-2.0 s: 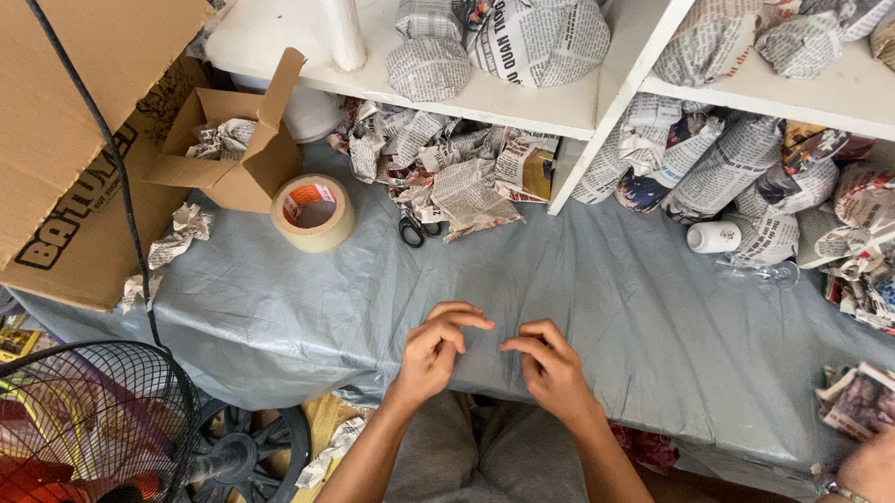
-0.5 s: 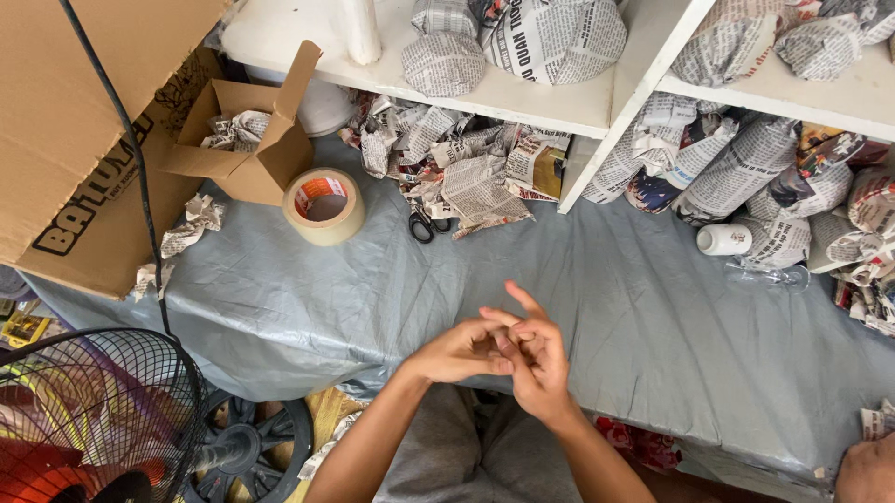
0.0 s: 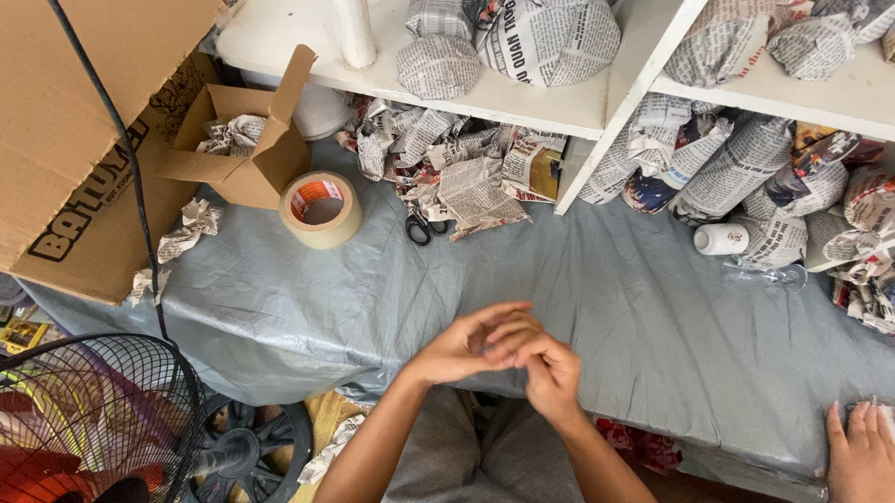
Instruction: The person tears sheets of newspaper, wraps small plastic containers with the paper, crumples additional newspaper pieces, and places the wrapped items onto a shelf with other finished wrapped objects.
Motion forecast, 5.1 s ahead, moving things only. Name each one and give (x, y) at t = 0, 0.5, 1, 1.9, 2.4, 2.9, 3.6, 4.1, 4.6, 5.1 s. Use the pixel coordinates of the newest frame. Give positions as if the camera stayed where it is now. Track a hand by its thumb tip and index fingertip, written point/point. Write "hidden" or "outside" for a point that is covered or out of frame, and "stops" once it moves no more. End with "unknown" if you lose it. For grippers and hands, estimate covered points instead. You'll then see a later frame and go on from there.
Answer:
small white plastic container: (720, 240) (720, 240) (720, 240) (720, 240) (720, 240) (720, 240) (720, 240) (720, 240) (675, 224) (535, 330)
newspaper sheet with red masthead: (533, 165) (533, 165) (531, 158) (540, 276) (536, 296) (514, 309) (528, 314) stops
left hand: (506, 366)/(523, 311) (498, 320)/(504, 301) (499, 314)/(506, 297) (476, 315)/(461, 294) (499, 334)/(493, 306) (487, 327)/(457, 254) (523, 360)/(514, 304) (529, 370)/(532, 322) (529, 372)/(533, 323) (521, 376)/(495, 269)
right hand: (518, 342)/(513, 360) (534, 268)/(526, 261) (528, 222)/(543, 188) (560, 337)/(586, 299) (571, 334)/(620, 297) (576, 403)/(551, 363) (586, 330)/(603, 301) (651, 240)/(707, 214) (649, 237)/(695, 205) (521, 349)/(516, 314)

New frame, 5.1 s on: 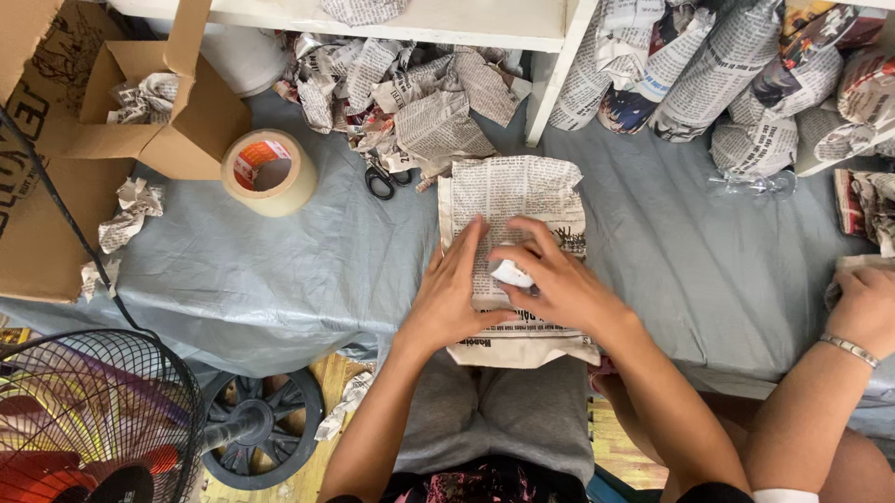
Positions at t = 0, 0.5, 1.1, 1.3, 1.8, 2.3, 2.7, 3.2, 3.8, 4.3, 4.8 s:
small white plastic container: (513, 274) (520, 267) (513, 260) (513, 260) (522, 267) (509, 312) (513, 312) (518, 309) stops
newspaper sheet with red masthead: (515, 251) (515, 251) (515, 242) (516, 240) (518, 243) (522, 255) (525, 255) (540, 260) stops
left hand: (510, 319)/(472, 214) (509, 322)/(473, 215) (451, 258)/(420, 212) (457, 265)/(434, 224) (457, 257)/(438, 223) (446, 263)/(437, 241) (468, 362)/(450, 318) (483, 364)/(481, 293) (491, 345)/(469, 304) (508, 347)/(499, 317) (517, 330)/(507, 316)
right hand: (507, 293)/(499, 258) (514, 295)/(514, 240) (501, 285)/(509, 232) (501, 286)/(509, 233) (513, 293)/(513, 242) (510, 338)/(509, 292) (514, 334)/(515, 295) (515, 327)/(515, 290) (516, 327)/(519, 294) (516, 314)/(520, 294) (570, 351)/(585, 302)

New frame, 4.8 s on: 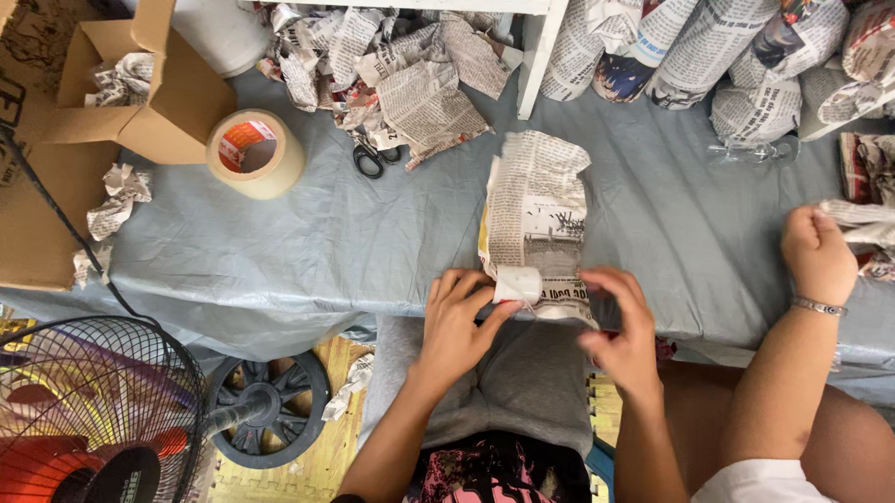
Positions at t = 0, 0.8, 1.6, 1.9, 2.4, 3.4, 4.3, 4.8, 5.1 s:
newspaper sheet with red masthead: (534, 231) (538, 229) (522, 207) (522, 207) (509, 211) (495, 227) stops
left hand: (514, 308)/(505, 294) (512, 291)/(506, 294) (502, 262)/(502, 277) (503, 271)/(487, 256) (508, 284)/(502, 240) (510, 295)/(514, 257) (512, 281)/(508, 232) (519, 277)/(508, 232) (520, 279)/(512, 232)
right hand: (568, 328)/(582, 278) (540, 295)/(544, 283) (511, 294)/(514, 272) (509, 287)/(520, 259) (518, 262)/(519, 234) (527, 230)/(540, 206) (521, 273)/(517, 214) (521, 211)/(519, 201) (531, 226)/(529, 216)

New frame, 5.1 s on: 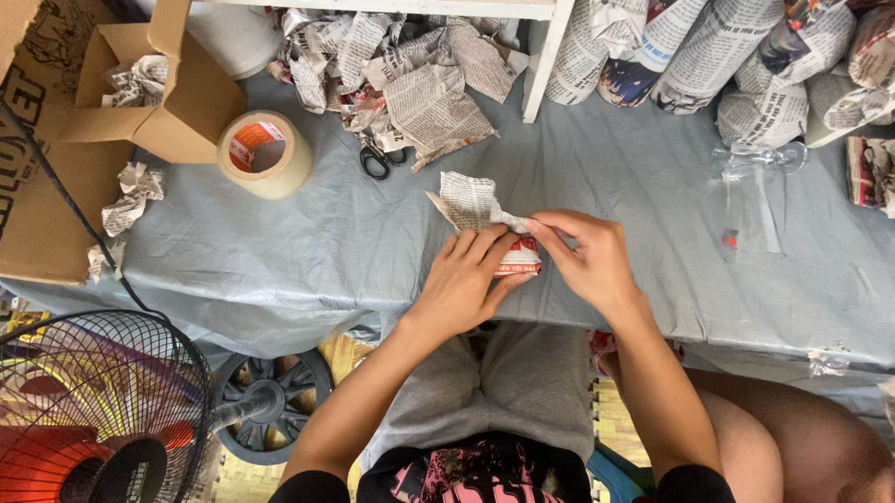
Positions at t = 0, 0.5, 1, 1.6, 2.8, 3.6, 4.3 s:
newspaper sheet with red masthead: (494, 229) (489, 234) (496, 241) (509, 249) (523, 243) (523, 255) (508, 283)
left hand: (523, 280)/(516, 234) (522, 275)/(507, 240) (511, 284)/(493, 222) (510, 279)/(521, 228) (524, 251)/(527, 241) (515, 245)/(522, 217) (503, 243)/(507, 258)
right hand: (535, 228)/(533, 218) (523, 271)/(520, 254) (526, 282)/(525, 265) (521, 279)/(519, 271) (547, 259)/(542, 249) (518, 281)/(530, 257) (520, 292)/(526, 258)

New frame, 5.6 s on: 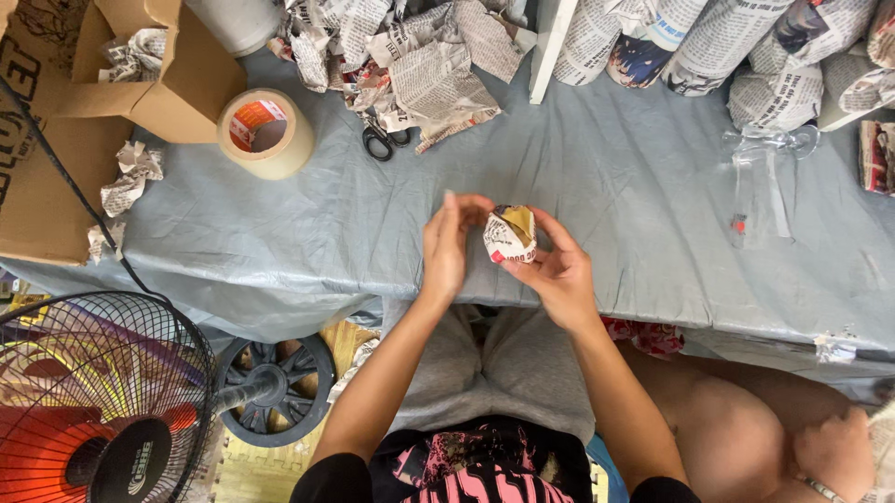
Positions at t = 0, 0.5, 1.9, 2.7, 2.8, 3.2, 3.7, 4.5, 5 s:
newspaper sheet with red masthead: (509, 235) (492, 261) (509, 252) (511, 238) (516, 233) (545, 217) (693, 123) (717, 123) (717, 123)
large torn newspaper scrap: (442, 92) (442, 92) (442, 92) (442, 92) (442, 92) (442, 92) (442, 92) (442, 92) (415, 77)
left hand: (447, 198)/(488, 203) (454, 215)/(484, 235) (507, 262)/(511, 212) (521, 242)/(517, 218) (523, 245)/(520, 213) (524, 250)/(523, 204) (524, 250)/(529, 230) (510, 176)/(508, 132) (471, 129)/(450, 74)
right hand: (509, 266)/(528, 210) (491, 287)/(510, 233) (514, 282)/(542, 252) (515, 268)/(542, 236) (516, 265)/(547, 232) (538, 247)/(558, 225) (673, 140)/(710, 114) (521, 172)/(519, 137) (491, 168)/(492, 137)

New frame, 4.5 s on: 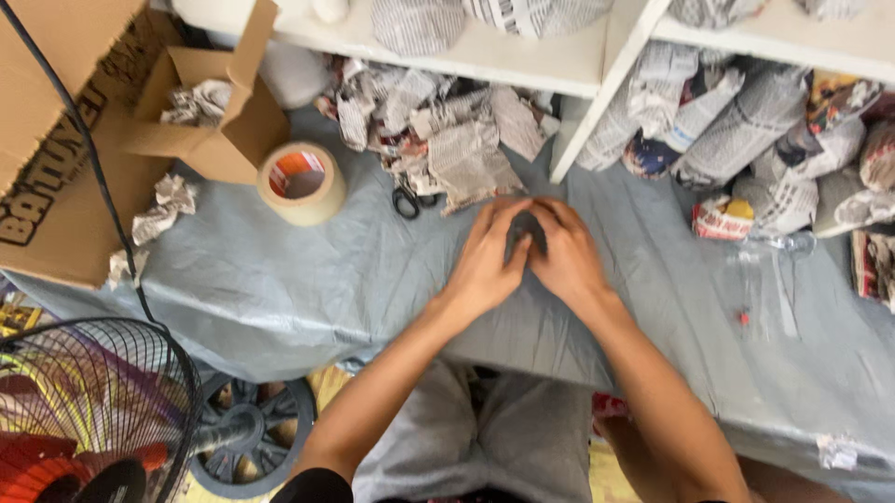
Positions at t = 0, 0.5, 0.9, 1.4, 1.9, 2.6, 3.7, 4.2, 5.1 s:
large torn newspaper scrap: (470, 165) (443, 143) (406, 154) (403, 155) (427, 148) stops
small torn newspaper scrap: (520, 124) (520, 124) (505, 125) (501, 133) hidden hidden (491, 127) stops
large crumpled newspaper bundle: hidden hidden hidden hidden (491, 153) (487, 137) (541, 202) (561, 187) (591, 252)
left hand: (522, 241)/(524, 201) (485, 192)/(472, 141) (460, 183)/(435, 112) (490, 175)/(467, 108) (475, 161)/(471, 129) (476, 173)/(474, 141) (514, 247)/(515, 175) (505, 195)/(512, 160) (533, 236)/(541, 199)
right hand: (531, 238)/(532, 205) (502, 231)/(505, 202) (503, 160)/(549, 110) (516, 185)/(522, 153) (495, 234)/(494, 210) (499, 231)/(501, 209) (560, 194)/(573, 192) (585, 200)/(584, 195) (618, 248)/(626, 233)

